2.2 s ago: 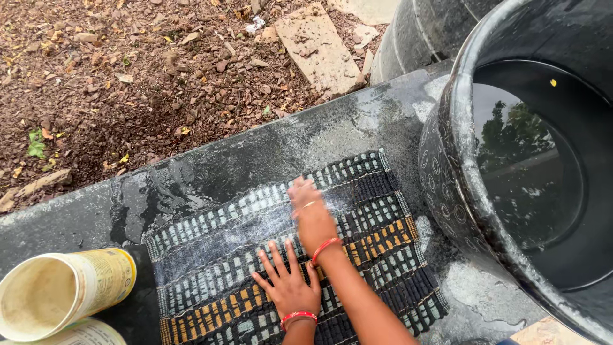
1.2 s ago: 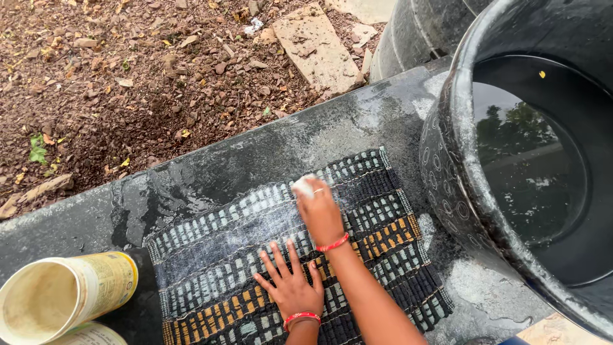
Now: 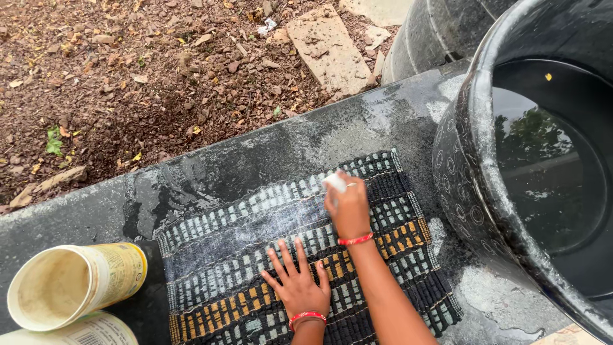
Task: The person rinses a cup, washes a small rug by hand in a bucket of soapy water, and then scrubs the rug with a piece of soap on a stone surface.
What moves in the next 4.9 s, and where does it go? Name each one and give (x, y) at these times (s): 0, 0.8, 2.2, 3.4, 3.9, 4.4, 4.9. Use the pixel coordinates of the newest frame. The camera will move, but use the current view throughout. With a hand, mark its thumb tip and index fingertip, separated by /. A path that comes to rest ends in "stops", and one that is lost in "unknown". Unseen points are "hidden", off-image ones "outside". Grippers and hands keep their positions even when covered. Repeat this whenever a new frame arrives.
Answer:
small white soap bar: (334, 182) (355, 178) (370, 181) (362, 172) (388, 168) (384, 176) (383, 173)
right hand: (331, 189)/(332, 183) (348, 188)/(341, 175) (365, 186)/(367, 173) (359, 182)/(358, 170) (378, 178)/(377, 158) (376, 187)/(374, 170) (381, 185)/(376, 166)

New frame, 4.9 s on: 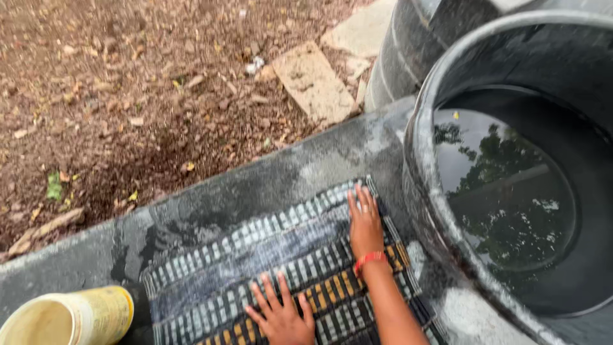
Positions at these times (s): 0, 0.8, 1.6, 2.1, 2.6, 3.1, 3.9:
small white soap bar: (357, 197) (357, 195) (359, 182) (370, 202) (367, 200) (328, 241) (319, 234)
right hand: (356, 210)/(350, 191) (358, 207)/(343, 188) (359, 196)/(345, 178) (363, 211)/(360, 192) (359, 211)/(358, 192) (328, 261)/(314, 236) (323, 250)/(306, 234)

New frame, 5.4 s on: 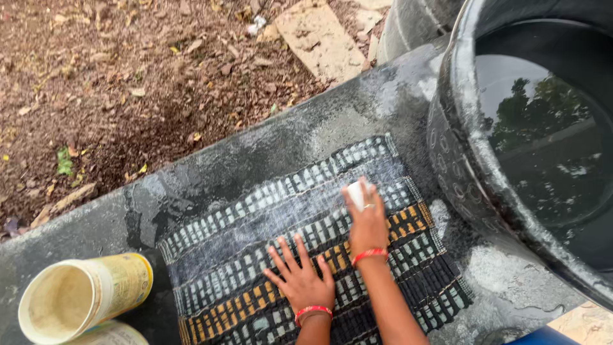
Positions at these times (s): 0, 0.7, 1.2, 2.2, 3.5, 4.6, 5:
small white soap bar: (358, 194) (335, 203) (336, 186) (362, 161) (390, 178) (322, 212) (332, 211)
right hand: (367, 215)/(342, 187) (342, 222)/(321, 201) (345, 207)/(323, 186) (364, 181)/(352, 153) (390, 197)/(376, 170) (331, 236)/(309, 216) (331, 229)/(325, 209)

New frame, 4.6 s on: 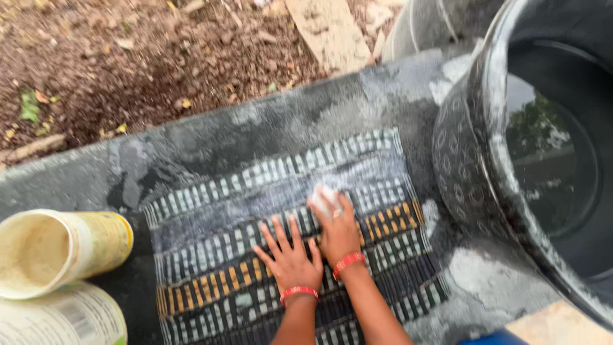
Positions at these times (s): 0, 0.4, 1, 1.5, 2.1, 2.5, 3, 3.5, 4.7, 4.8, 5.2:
small white soap bar: (324, 198) (334, 199) (335, 202) (335, 202) (338, 205) (300, 214) (274, 223) (274, 224) (235, 234) (245, 218) (221, 227)
left hand: (310, 239)/(289, 216) (312, 239)/(291, 216) (313, 239)/(293, 216) (285, 259)/(268, 230) (233, 273)/(204, 252) stops
right hand: (328, 223)/(311, 200) (330, 216)/(327, 196) (330, 217)/(325, 195) (331, 216)/(325, 195) (331, 216)/(329, 195) (289, 223)/(298, 208) (267, 235)/(264, 220) (269, 239)/(271, 223) (234, 250)/(222, 238) (245, 234)/(234, 223) (224, 244)/(204, 235)

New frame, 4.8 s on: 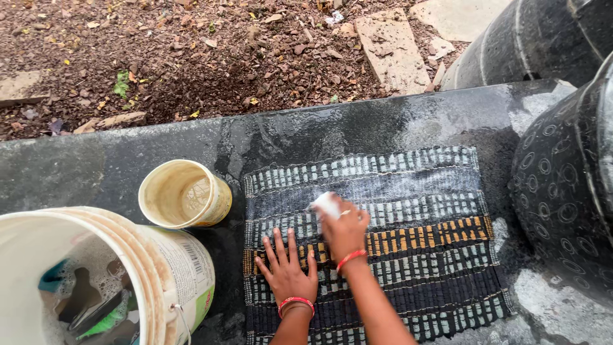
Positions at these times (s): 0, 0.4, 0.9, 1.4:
small white soap bar: (327, 205) (305, 209) (297, 206) (291, 193)
right hand: (324, 220)/(317, 207) (304, 224)/(291, 214) (301, 219)/(286, 211) (300, 205)/(277, 201)

